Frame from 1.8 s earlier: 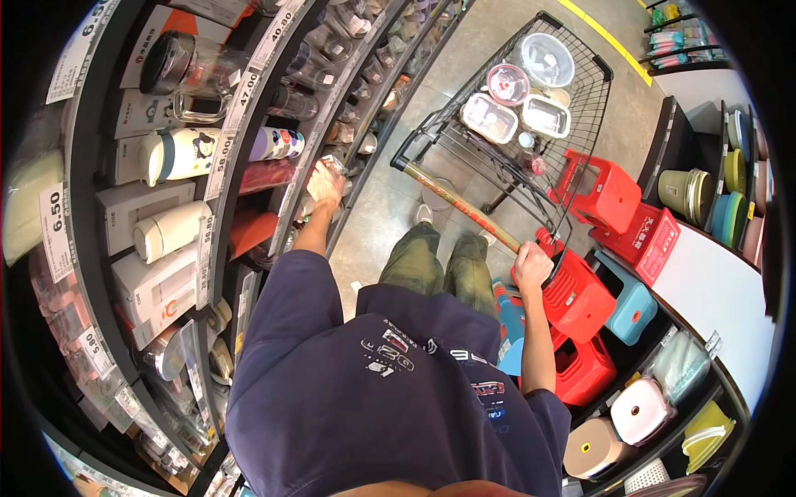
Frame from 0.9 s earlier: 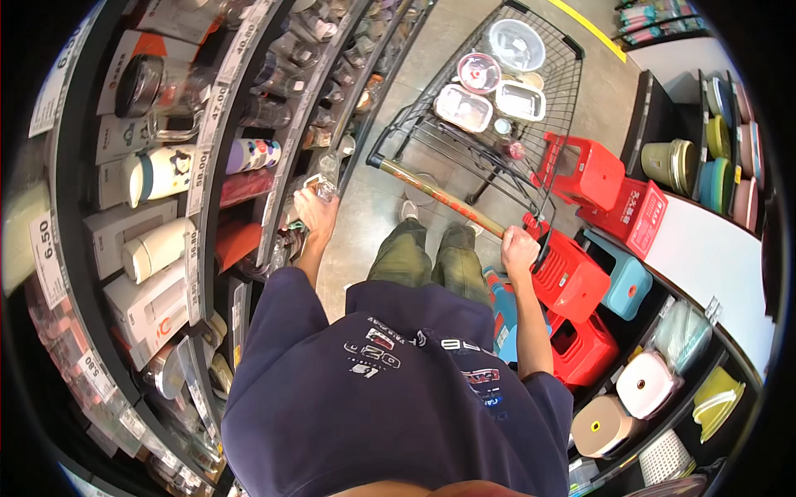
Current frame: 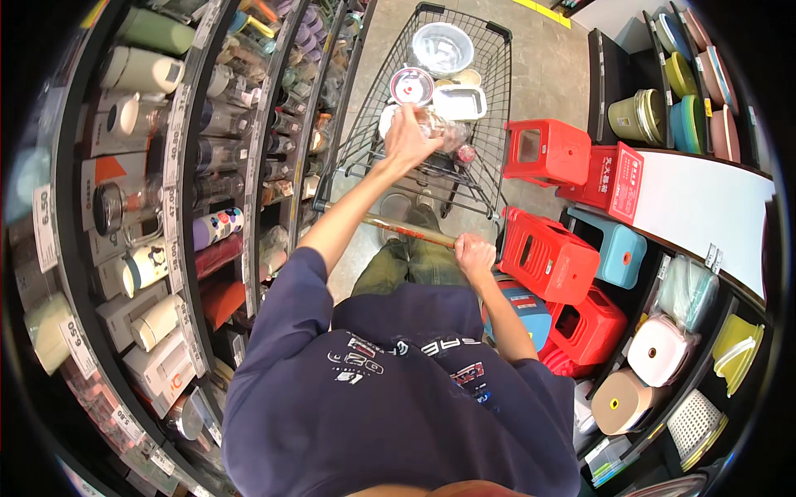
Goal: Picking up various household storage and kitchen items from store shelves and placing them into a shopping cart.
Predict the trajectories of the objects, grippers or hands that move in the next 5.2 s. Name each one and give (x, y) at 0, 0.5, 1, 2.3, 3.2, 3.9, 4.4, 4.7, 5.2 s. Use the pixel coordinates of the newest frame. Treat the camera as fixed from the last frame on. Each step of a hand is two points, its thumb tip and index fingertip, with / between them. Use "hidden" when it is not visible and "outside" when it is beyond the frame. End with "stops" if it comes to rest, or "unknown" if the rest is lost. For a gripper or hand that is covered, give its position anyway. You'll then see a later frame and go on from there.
black wire shopping cart: (425, 124) (429, 119) (428, 119) (430, 130) (429, 139) stops
small clear bottle in plastic wrap: (438, 130) (452, 118) (454, 121) (453, 127) (457, 128) (451, 136) (452, 131) (453, 132) (452, 143)
left hand: (440, 140)/(416, 110) (455, 147)/(436, 125) (456, 156)/(435, 137) (449, 161)/(436, 141) (453, 153)/(449, 153) (448, 155)/(442, 153) (446, 154)/(443, 151) (449, 152)/(445, 152) (446, 151)/(441, 146)
right hand: (461, 237)/(465, 244) (455, 243)/(461, 251) (454, 247)/(460, 254) (446, 252)/(452, 258) (441, 257)/(448, 263) stops

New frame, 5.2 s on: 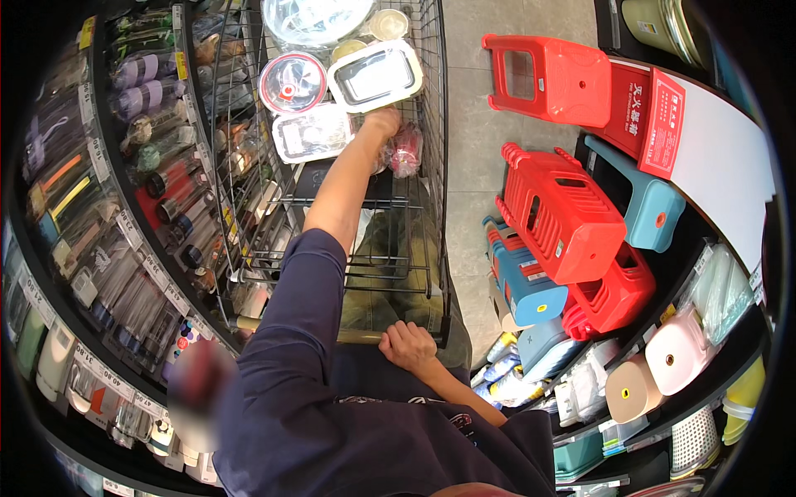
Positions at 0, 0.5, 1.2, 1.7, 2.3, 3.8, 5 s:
black wire shopping cart: (339, 160) (340, 159) (318, 161) (321, 170) (329, 118) outside outside
small clear bottle in plastic wrap: (377, 147) outside stops
left hand: (392, 122)/(387, 113) (408, 127)/(402, 118) (292, 267)/(295, 258) (262, 321)/(264, 317) (276, 351)/(275, 346) (131, 266)/(131, 262) (196, 154)/(189, 163)

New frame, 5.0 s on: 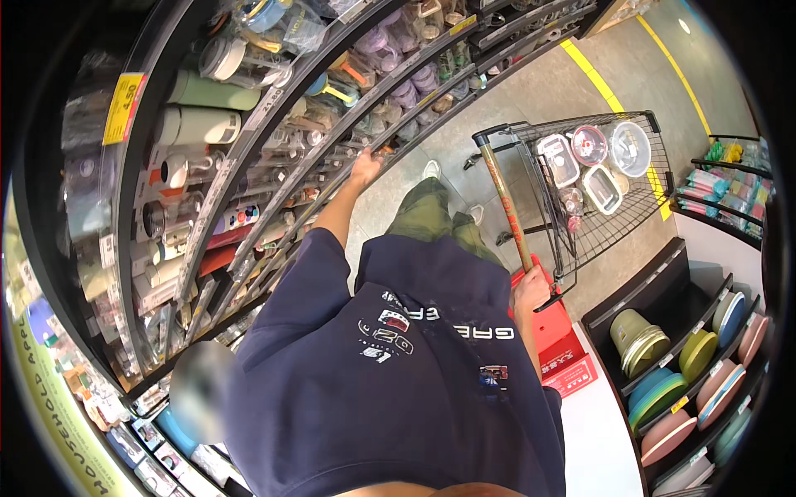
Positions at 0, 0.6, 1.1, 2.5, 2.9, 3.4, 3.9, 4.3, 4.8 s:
black wire shopping cart: (578, 189) (572, 175) (573, 176) (580, 190) (581, 187) (578, 182) (577, 171) (570, 177) (565, 181)
left hand: (383, 157)/(368, 146) (384, 141)/(364, 123) (405, 147)/(405, 137) (415, 223)/(413, 220) (419, 223)/(418, 219) (395, 164)/(384, 143) (389, 170)/(382, 149) (385, 187)/(373, 180) (371, 161)/(342, 164)
right hand: (537, 265)/(534, 271) (540, 268)/(534, 280) (539, 265)/(533, 275) (534, 251)/(531, 258) (533, 253)/(531, 261) (536, 260)/(533, 267) (540, 269)/(534, 282) (550, 280)/(545, 288) (548, 272)/(542, 272)

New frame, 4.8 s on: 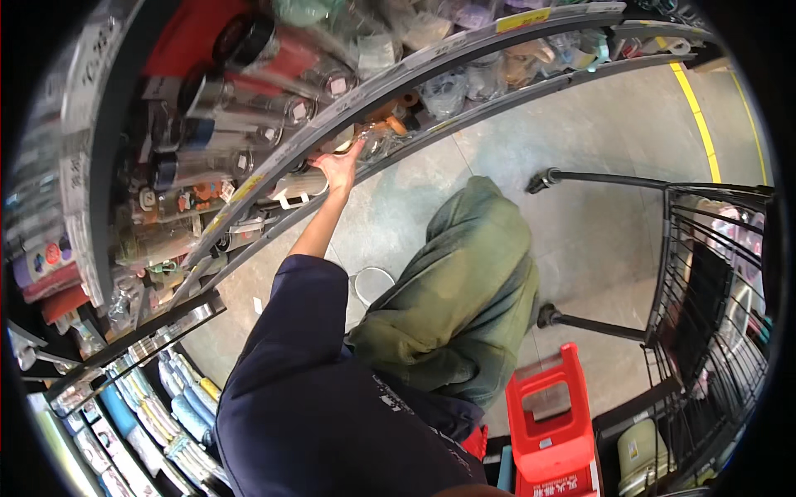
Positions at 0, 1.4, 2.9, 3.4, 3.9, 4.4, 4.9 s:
black wire shopping cart: (703, 298) (689, 264) (696, 320) (696, 320) (696, 320) (689, 321) (688, 324)
large wrapped clear bottle with white and brown lid: (345, 140) (349, 177) hidden hidden (699, 469) (729, 394) (704, 353)
left hand: (367, 143)/(313, 138) (365, 193)/(322, 186) unknown
right hand: (623, 452)/(611, 442) (612, 373)/(607, 365) outside unknown

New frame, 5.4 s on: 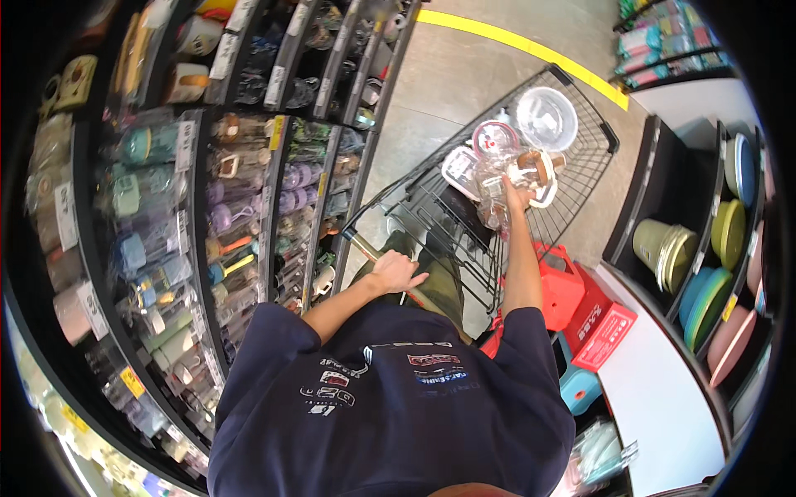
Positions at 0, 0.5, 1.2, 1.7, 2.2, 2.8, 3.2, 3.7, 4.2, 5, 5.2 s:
black wire shopping cart: (498, 193) (492, 184) (512, 163) (497, 135) (491, 92) (483, 54) (487, 44) (485, 31) (484, 23) outside outside
large wrapped clear bottle with white and brown lid: (515, 176) (512, 164) (493, 7) stops
clear glass mug: hidden hidden hidden hidden hidden hidden hidden hidden (322, 105) (334, 76) (332, 50)
left hand: (426, 276)/(407, 272) (431, 267)/(408, 267) (450, 238)/(431, 237) (458, 208)/(442, 210) (332, 98)/(320, 101) (312, 108)/(308, 117) (320, 117)/(307, 125) (317, 111)/(314, 116) (324, 111)/(321, 117) (334, 94)/(333, 92) (324, 71)/(328, 67)
right hand: (501, 177)/(532, 186) (493, 200)/(510, 193) (499, 295)/(501, 302) (518, 267)/(520, 277) (537, 226)/(539, 237) (544, 175)/(546, 189) (550, 158)/(553, 172) (556, 145)/(560, 155) (559, 131)/(564, 142) (452, 64)/(448, 63) (380, 58)/(374, 57)

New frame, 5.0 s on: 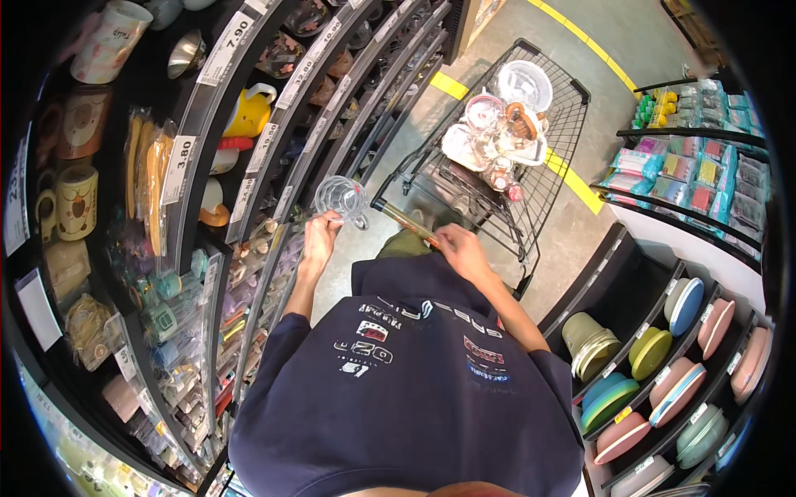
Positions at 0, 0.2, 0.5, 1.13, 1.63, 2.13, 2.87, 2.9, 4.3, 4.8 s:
clear glass mug: (340, 200) (344, 195) (391, 182) (557, 153) (569, 107) (559, 110) (555, 104) (555, 105) (545, 125) (541, 128)
left hand: (336, 222)/(335, 217) (334, 220)/(338, 214) (374, 206)/(379, 200) (423, 249)/(426, 233) (413, 249)/(415, 242) (412, 252)/(414, 246) stops
right hand: (442, 240)/(440, 235) (384, 236)/(380, 225) (396, 221)/(391, 220) (553, 169)/(540, 171) (562, 116)/(552, 120) (554, 119)/(543, 122) (549, 114)/(540, 117) (548, 115)/(539, 117) (537, 136)/(530, 136) (536, 139)/(529, 144)

